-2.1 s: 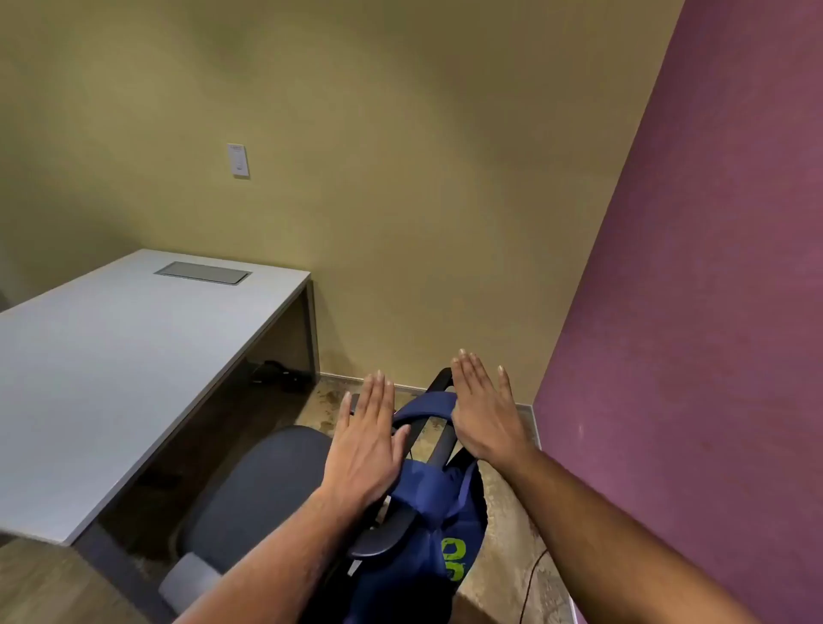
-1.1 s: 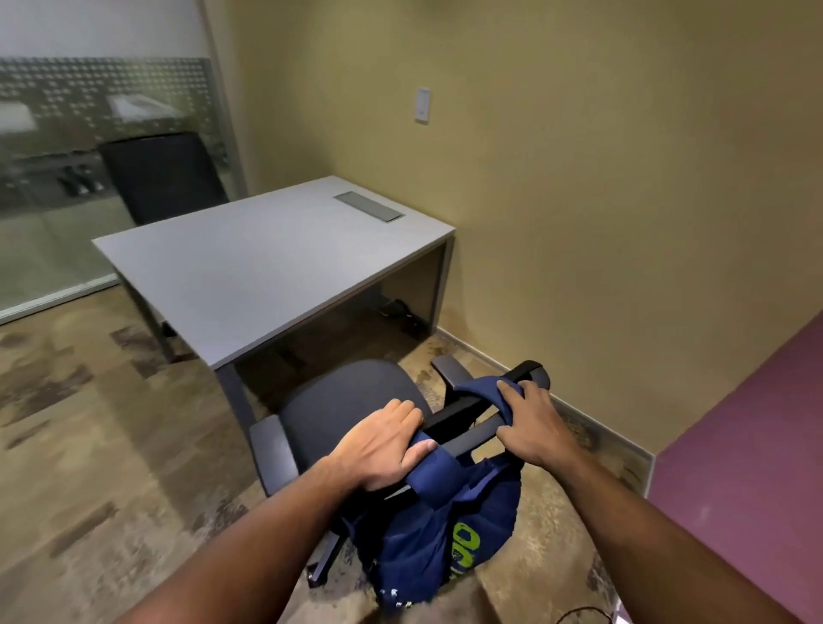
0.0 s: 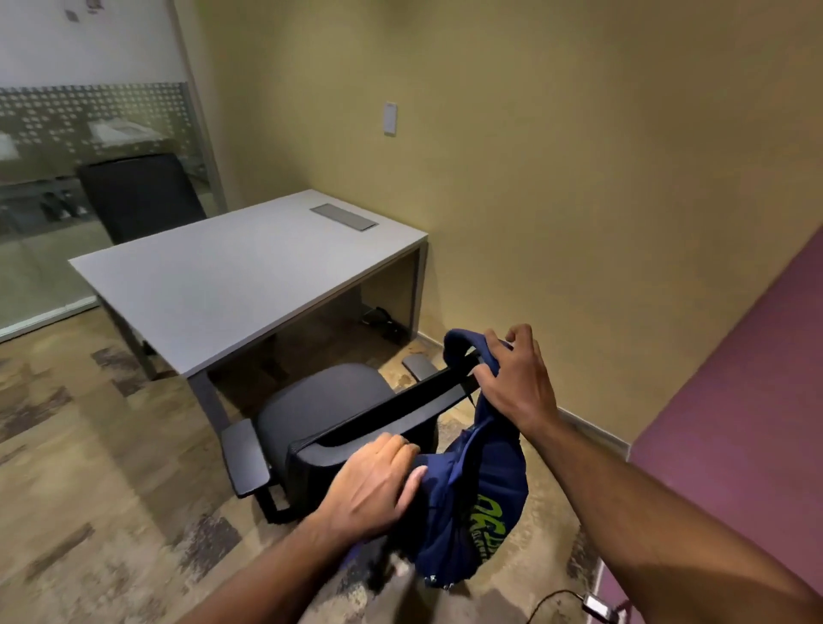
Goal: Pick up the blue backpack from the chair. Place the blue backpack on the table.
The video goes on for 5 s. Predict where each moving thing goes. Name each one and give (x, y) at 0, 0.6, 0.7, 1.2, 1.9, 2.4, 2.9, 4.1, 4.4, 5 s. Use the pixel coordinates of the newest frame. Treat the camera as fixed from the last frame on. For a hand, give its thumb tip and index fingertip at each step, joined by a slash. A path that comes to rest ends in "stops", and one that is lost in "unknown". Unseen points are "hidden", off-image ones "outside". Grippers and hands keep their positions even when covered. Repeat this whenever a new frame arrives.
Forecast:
blue backpack with green lettering: (465, 495) (550, 445) (554, 446) (558, 443) (609, 349) (596, 298) (542, 270) (445, 198) (422, 177) (391, 175)
left hand: (426, 466)/(414, 455) (524, 378)/(523, 376) (541, 357)/(542, 356) (599, 323)/(609, 323) (599, 262)/(612, 262) (576, 228)/(579, 227) (525, 204)/(528, 200) (418, 139)/(419, 137) (400, 105)/(400, 104) (376, 110)/(375, 108)
right hand: (479, 363)/(491, 331) (625, 264)/(651, 239) (649, 260)/(671, 238) (662, 390)/(668, 376) (674, 283)/(670, 285) (651, 233)/(639, 236) (585, 204)/(576, 206) (460, 131)/(458, 133) (440, 106)/(439, 108) (404, 112)/(403, 115)

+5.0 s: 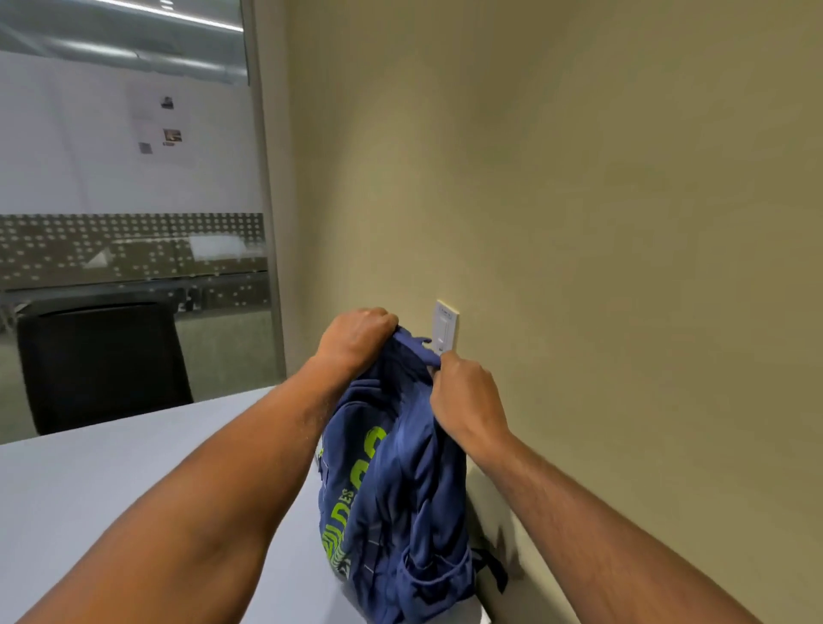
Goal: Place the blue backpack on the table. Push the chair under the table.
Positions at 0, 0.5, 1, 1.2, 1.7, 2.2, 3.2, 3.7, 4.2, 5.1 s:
left hand: (384, 336)/(386, 329) (389, 366)/(398, 353) (377, 412)/(387, 360) (371, 451)/(381, 394) outside outside unknown
right hand: (444, 367)/(443, 369) (451, 403)/(463, 363) (436, 429)/(462, 386) (446, 468)/(473, 415) outside outside unknown

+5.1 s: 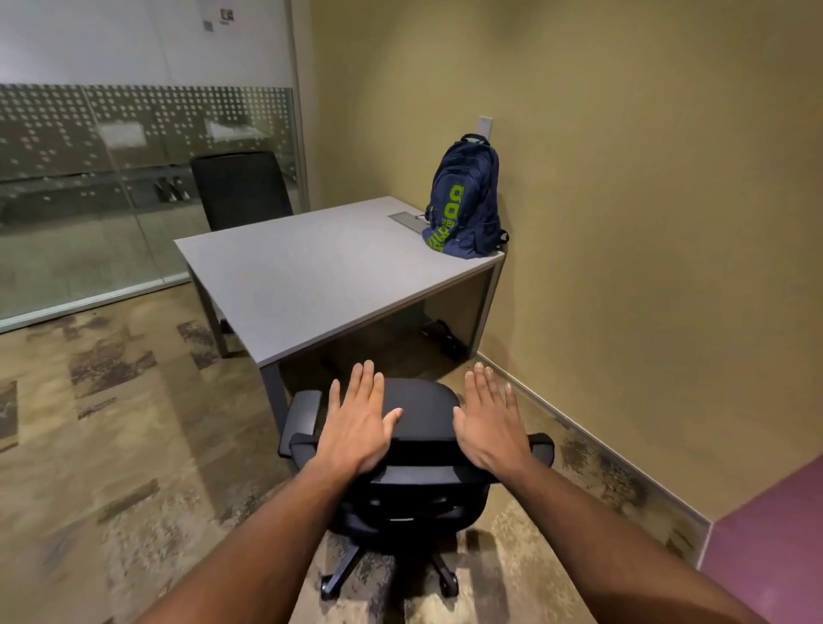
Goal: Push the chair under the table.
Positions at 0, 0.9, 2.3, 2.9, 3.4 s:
black office chair with armrests: (409, 457) (407, 441) (409, 355) (398, 339) (401, 333)
left hand: (398, 403)/(377, 369) (392, 384)/(367, 359) (419, 273)/(391, 271) (408, 253)/(383, 253) (413, 246)/(389, 249)
right hand: (459, 403)/(473, 368) (463, 388)/(473, 366) (454, 269)/(452, 260) (438, 247)/(434, 240) (439, 239)/(432, 237)

